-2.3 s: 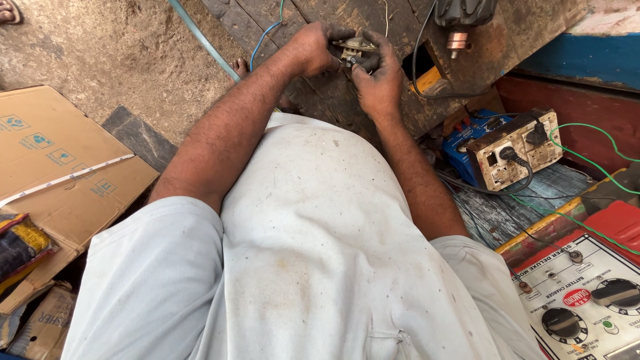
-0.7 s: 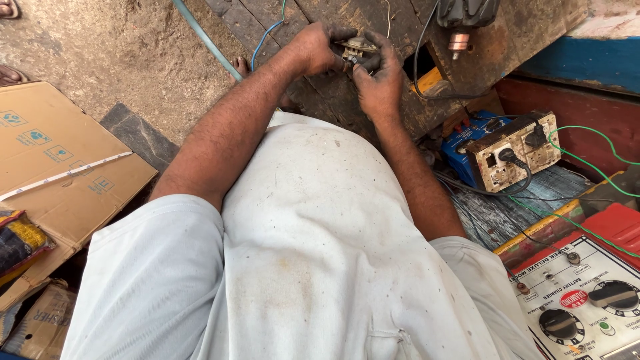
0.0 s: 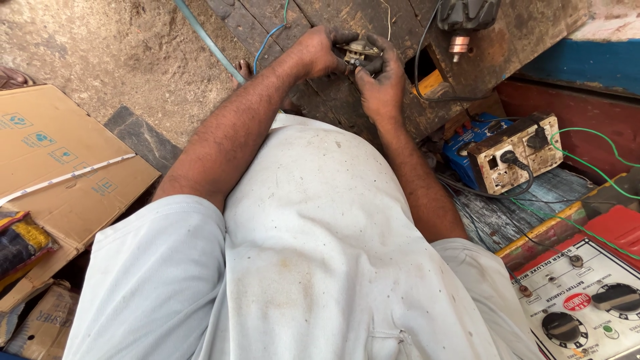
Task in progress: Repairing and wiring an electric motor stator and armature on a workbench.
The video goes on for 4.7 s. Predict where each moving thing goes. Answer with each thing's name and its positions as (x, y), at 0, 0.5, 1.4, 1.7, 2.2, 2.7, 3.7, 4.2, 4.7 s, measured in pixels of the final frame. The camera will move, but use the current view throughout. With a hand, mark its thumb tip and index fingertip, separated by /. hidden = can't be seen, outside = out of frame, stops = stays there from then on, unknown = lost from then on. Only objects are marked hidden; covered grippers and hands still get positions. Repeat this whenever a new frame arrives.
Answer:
left hand: (348, 74)/(353, 34) (347, 72)/(356, 32) (347, 67)/(355, 33) (348, 66)/(354, 34) (347, 68)/(354, 36) (341, 64)/(346, 29) (324, 58)/(314, 49) (326, 59)/(316, 48) (334, 67)/(336, 57)
right hand: (360, 72)/(372, 36) (358, 74)/(370, 40) (357, 78)/(369, 38) (356, 77)/(369, 38) (356, 80)/(370, 39) (366, 77)/(378, 45) (394, 57)/(400, 43) (390, 58)/(396, 49) (387, 59)/(393, 56)

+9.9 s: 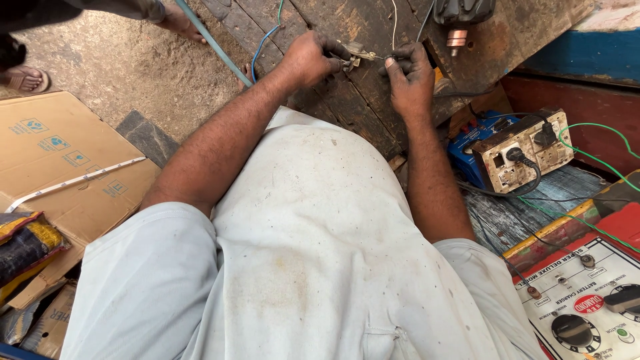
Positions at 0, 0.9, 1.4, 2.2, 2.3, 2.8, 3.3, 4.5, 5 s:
thin white test wire: (395, 22) (396, 22) (396, 22) (395, 22) (394, 21) (395, 22) (395, 21) (368, 22) (354, 16)
left hand: (339, 66)/(345, 55) (339, 66)/(344, 56) (337, 71)/(346, 56) (337, 71)/(345, 56) (336, 72)/(345, 57) (341, 67)/(345, 58) (340, 66)/(343, 58) (335, 75)/(332, 22) (324, 60)/(329, 62)
right hand: (389, 60)/(395, 56) (389, 60)/(395, 56) (389, 60)/(395, 56) (389, 59)/(394, 56) (389, 60)/(395, 55) (389, 59)/(395, 55) (388, 59)/(394, 56) (346, 53)/(348, 48) (329, 93)/(333, 73)

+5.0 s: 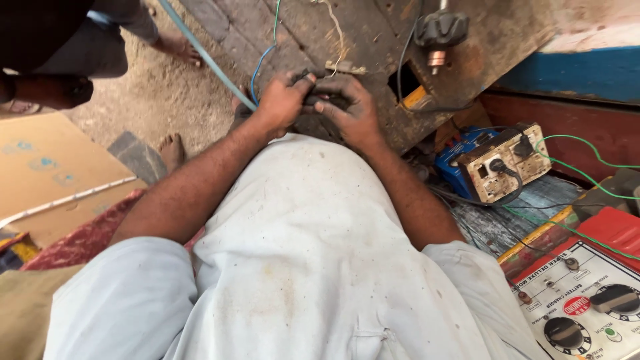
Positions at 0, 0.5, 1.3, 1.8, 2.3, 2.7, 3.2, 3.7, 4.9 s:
thin white test wire: (340, 35) (340, 31) (342, 25) (337, 27) (341, 27) (343, 21) stops
thin red test wire: hidden (322, 103) (330, 93) (341, 90) (342, 91) (346, 90) (349, 91) (348, 90) (342, 93)
left hand: (314, 76)/(318, 77) (300, 66)/(309, 69) (312, 57)/(313, 57) (320, 80)/(324, 73) (327, 75)/(327, 70) (330, 66)/(326, 66) (331, 74)/(328, 71) (331, 74)/(329, 68) (318, 65)/(321, 62)
right hand: (318, 106)/(322, 87) (377, 98)/(370, 99) (377, 76)/(385, 65) (377, 75)/(383, 71) (377, 77)/(383, 78) stops

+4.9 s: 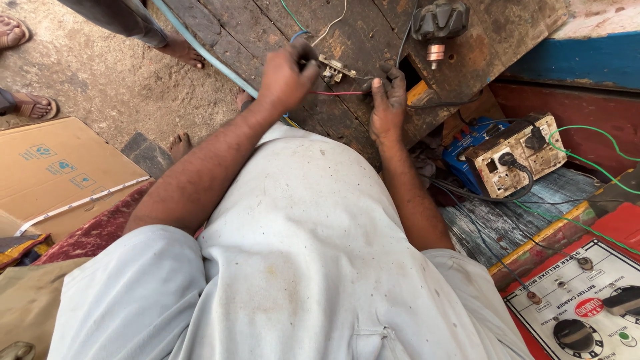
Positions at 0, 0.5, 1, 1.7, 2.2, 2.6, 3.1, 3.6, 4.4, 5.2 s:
small metal voltage regulator with brush holder: (335, 70) (336, 72) (337, 77) (336, 72) (337, 76) (342, 85) (359, 77) (352, 76) (352, 77) (346, 74)
thin white test wire: (335, 21) (343, 30) (349, 35) (348, 34) (347, 34) (348, 42) (337, 28) (350, 40) (348, 40) (343, 35)
thin red test wire: (339, 93) (329, 96) (320, 95) (324, 108) (320, 116) (327, 110) (324, 107) (328, 110) (326, 109) (327, 103)
left hand: (314, 66)/(316, 63) (313, 60)/(313, 59) (320, 74)/(321, 67) (320, 71)/(318, 64) (320, 74)/(319, 65) (325, 80)/(325, 71) (321, 55)/(320, 56) (340, 80)/(323, 77) (340, 78)/(322, 76) (330, 76)/(320, 71)
right hand: (373, 79)/(378, 72) (354, 85)/(358, 67) (357, 77)/(354, 75) (363, 97)/(366, 95) (361, 95)/(362, 96) (337, 96)/(349, 86) (371, 83)/(356, 86) (368, 83)/(353, 88) (368, 83)/(353, 90) (345, 91)/(355, 76)

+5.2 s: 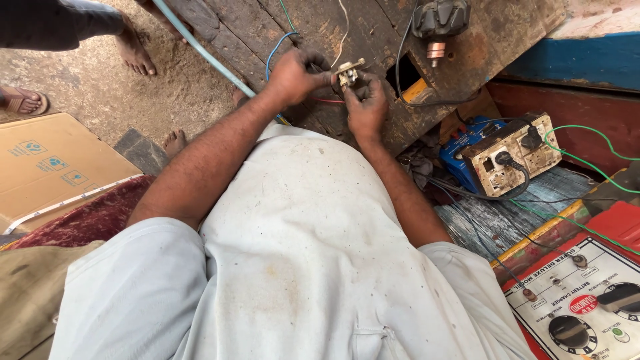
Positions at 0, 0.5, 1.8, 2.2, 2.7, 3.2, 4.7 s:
small metal voltage regulator with brush holder: (348, 72) (345, 67) (529, 157) outside hidden hidden hidden
thin white test wire: (346, 32) (347, 17) hidden (363, 38) (370, 55) (369, 28) (376, 52)
thin red test wire: (328, 101) (329, 106) (342, 104) stops
left hand: (332, 74)/(322, 68) (325, 74)/(325, 66) (338, 57)/(332, 58) (309, 67)/(314, 63) (314, 80)/(316, 77) (317, 75)/(317, 70) (306, 60)/(307, 56)
right hand: (347, 89)/(357, 74) (345, 111)/(362, 92) (545, 177)/(548, 169) outside unknown

